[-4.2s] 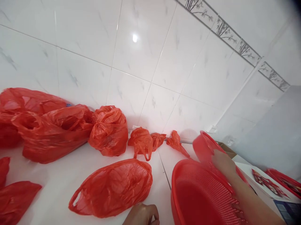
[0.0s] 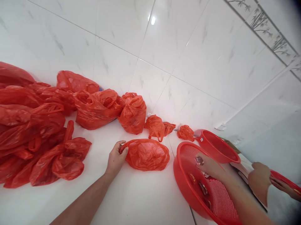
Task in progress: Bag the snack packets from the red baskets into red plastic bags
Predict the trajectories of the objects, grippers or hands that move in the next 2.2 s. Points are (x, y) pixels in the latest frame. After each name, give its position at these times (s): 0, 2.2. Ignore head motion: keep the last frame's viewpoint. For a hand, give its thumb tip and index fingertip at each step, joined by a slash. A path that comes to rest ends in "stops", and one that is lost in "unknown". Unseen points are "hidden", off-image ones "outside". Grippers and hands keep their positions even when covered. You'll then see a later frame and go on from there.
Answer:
handful of red and white snack packets: (200, 161) (144, 157)
red and white snack packet: (203, 188) (190, 174)
right hand: (200, 166)/(197, 162) (193, 178)/(194, 178)

